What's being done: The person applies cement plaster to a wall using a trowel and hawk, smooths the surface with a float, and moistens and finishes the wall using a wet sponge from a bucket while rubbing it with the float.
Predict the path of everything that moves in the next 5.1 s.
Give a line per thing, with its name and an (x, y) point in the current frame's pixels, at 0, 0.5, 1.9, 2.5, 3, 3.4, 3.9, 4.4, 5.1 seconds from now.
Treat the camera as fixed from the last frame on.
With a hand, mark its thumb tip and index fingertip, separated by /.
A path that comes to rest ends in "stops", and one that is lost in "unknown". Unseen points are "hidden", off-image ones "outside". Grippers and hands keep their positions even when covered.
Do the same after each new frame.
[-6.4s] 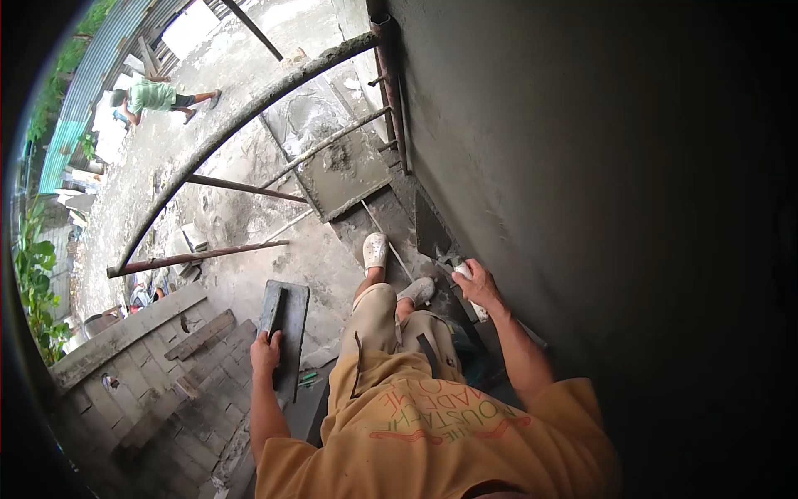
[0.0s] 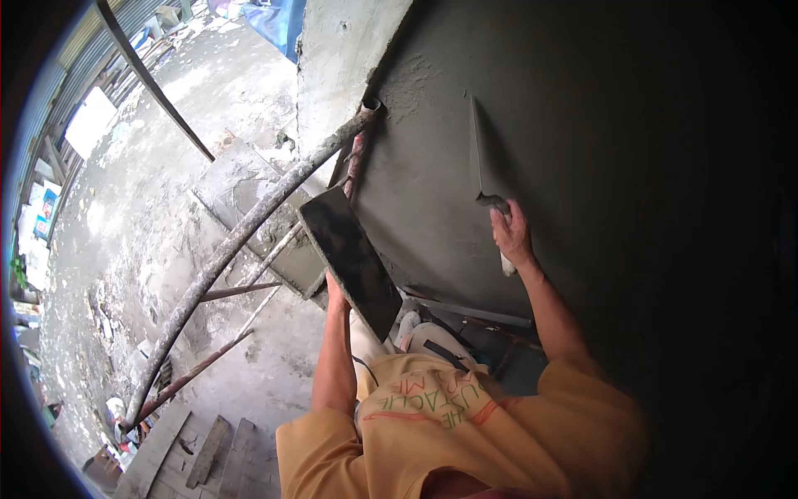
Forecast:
pointed steel trowel with white handle: (480, 185) (500, 247) (414, 142) (425, 124) (444, 111) (415, 179) (460, 146) (446, 116) (424, 127)
rectangular plastering float: (352, 262) (416, 223) (354, 247) (361, 238) (375, 235) (360, 248) (356, 251) (354, 243) (346, 257)
left hand: (344, 258)/(350, 251) (409, 215)/(410, 221) (343, 241)/(348, 250) (354, 236)/(358, 245) (369, 228)/(372, 235) (350, 243)/(354, 253) (348, 245)/(352, 255) (349, 239)/(354, 246) (340, 253)/(344, 259)
right hand: (492, 212)/(498, 206) (528, 281)/(528, 272) (438, 154)/(449, 148) (457, 137)/(469, 129) (473, 141)/(486, 137) (470, 188)/(478, 169) (490, 168)/(490, 167) (456, 168)/(460, 168) (421, 167)/(433, 160)

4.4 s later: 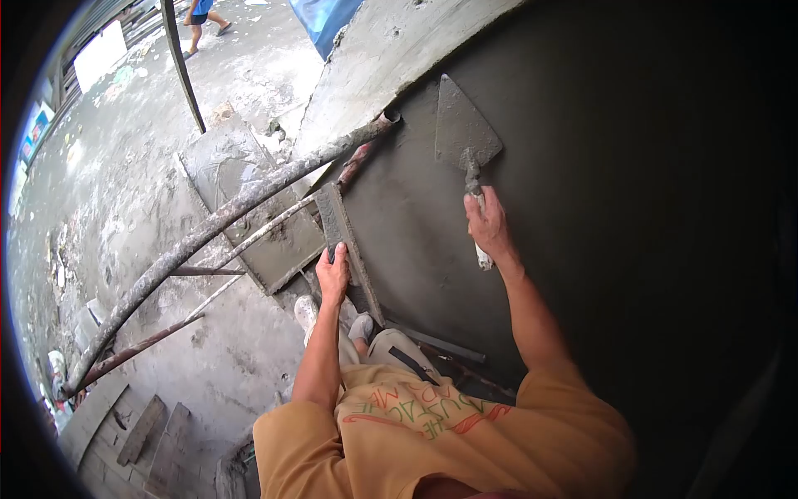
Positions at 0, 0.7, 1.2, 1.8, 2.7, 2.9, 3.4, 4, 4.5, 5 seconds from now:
pointed steel trowel with white handle: (470, 147) (440, 151) (445, 194) (536, 330) (532, 358) (531, 360) (534, 346) (525, 347) (530, 339) (529, 339)
rectangular plastering float: (345, 249) (332, 261) (335, 259) (437, 215) (475, 208) (445, 193) (437, 176) (484, 192) (481, 198) (474, 188)
left hand: (341, 244)/(343, 252) (327, 257)/(328, 263) (328, 254)/(331, 263) (429, 209)/(431, 219) (461, 205)/(465, 215) (433, 188)/(436, 198) (426, 173)/(428, 183) (479, 190)/(477, 190) (477, 197)/(477, 202) (463, 184)/(464, 192)
right hand: (468, 199)/(469, 199) (428, 189)/(440, 185) (440, 239)/(454, 229) (518, 338)/(524, 334) (524, 369)/(528, 362) (523, 370)/(529, 364) (526, 355)/(531, 351) (518, 358)/(524, 354) (521, 351)/(527, 344) (521, 350)/(527, 344)

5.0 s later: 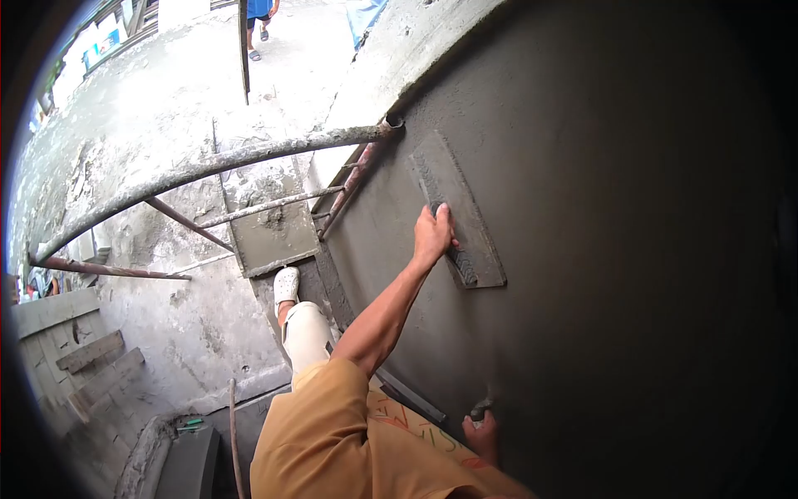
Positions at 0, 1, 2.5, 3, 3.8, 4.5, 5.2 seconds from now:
pointed steel trowel with white handle: (481, 407) (480, 397) (494, 388) (498, 393) (485, 385) (487, 387) (492, 378)
rectangular plastering float: (456, 212) (472, 99) (479, 104) (471, 100) (470, 110) (473, 103) (508, 126)
left hand: (445, 204)/(446, 215) (467, 114)/(461, 86) (469, 124)/(464, 95) (474, 120)/(468, 93) (459, 131)/(453, 103) (461, 120)/(455, 93) (498, 152)/(494, 119)
right hand: (467, 416)/(478, 411) (465, 409)/(476, 405) (479, 399)/(489, 396) (482, 402)/(491, 399) (468, 393)/(478, 392) (469, 393)/(480, 394) (476, 387)/(487, 384)

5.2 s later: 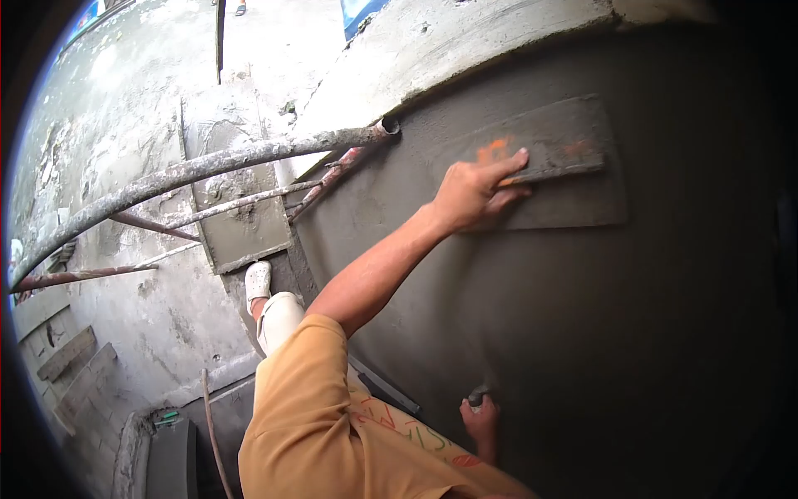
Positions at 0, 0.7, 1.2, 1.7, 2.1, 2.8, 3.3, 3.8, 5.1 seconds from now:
pointed steel trowel with white handle: (479, 394) (471, 389) (471, 401) (470, 401) (471, 406) (472, 409) (474, 414) (469, 417) (519, 385)
rectangular plastering float: (534, 168) (460, 189) (439, 211) (444, 196) (446, 206) (447, 222) (446, 201) (456, 216) (419, 238)
left hand: (517, 193)/(520, 158) (447, 201)/(435, 176) (431, 202)/(434, 221) (436, 184)/(438, 203) (441, 195)/(441, 215) (444, 214)/(444, 227) (439, 190)/(439, 210) (444, 212)/(439, 221) (421, 252)/(412, 245)
right hand: (465, 403)/(474, 399) (458, 404)/(467, 401) (457, 416)/(465, 411) (455, 415)/(463, 412) (458, 417)/(466, 413) (455, 419)/(464, 416) (454, 421)/(462, 420) (454, 422)/(463, 420) (440, 423)/(447, 420)

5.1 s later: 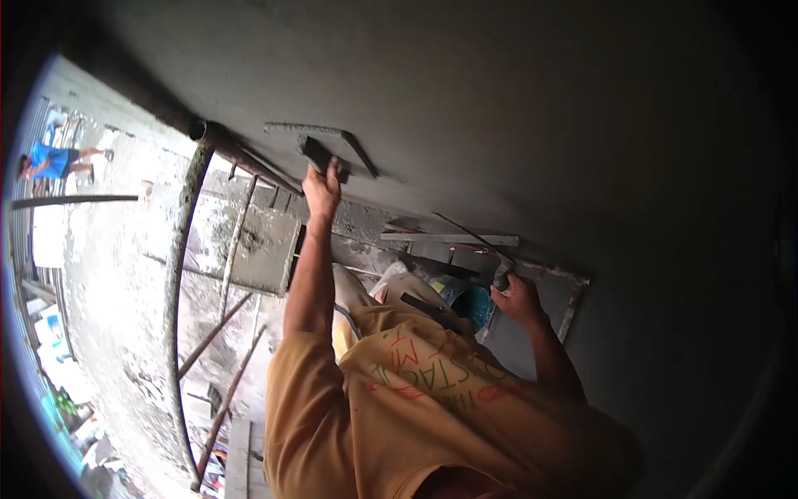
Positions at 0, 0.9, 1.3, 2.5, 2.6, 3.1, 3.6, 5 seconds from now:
pointed steel trowel with white handle: (491, 249) (603, 308) (571, 322) (264, 239) (265, 239) (310, 248) hidden hidden
rectangular plastering float: (322, 150) (429, 171) (566, 216) (321, 389) (322, 387) (301, 311) (393, 251) (620, 261)
left hand: (335, 159)/(326, 159) (433, 168)/(421, 169) (575, 223)/(566, 218) (321, 387)/(319, 395) (320, 384)/(319, 393) (313, 302)/(301, 307) (404, 264)/(394, 254) (319, 269)/(301, 264)
right hand: (494, 288)/(502, 280) (534, 314)/(537, 305) (515, 334)/(519, 325) (289, 250)/(291, 243) (295, 251)/(297, 244) (446, 254)/(449, 250) (496, 313)/(491, 312) (630, 263)/(624, 259)

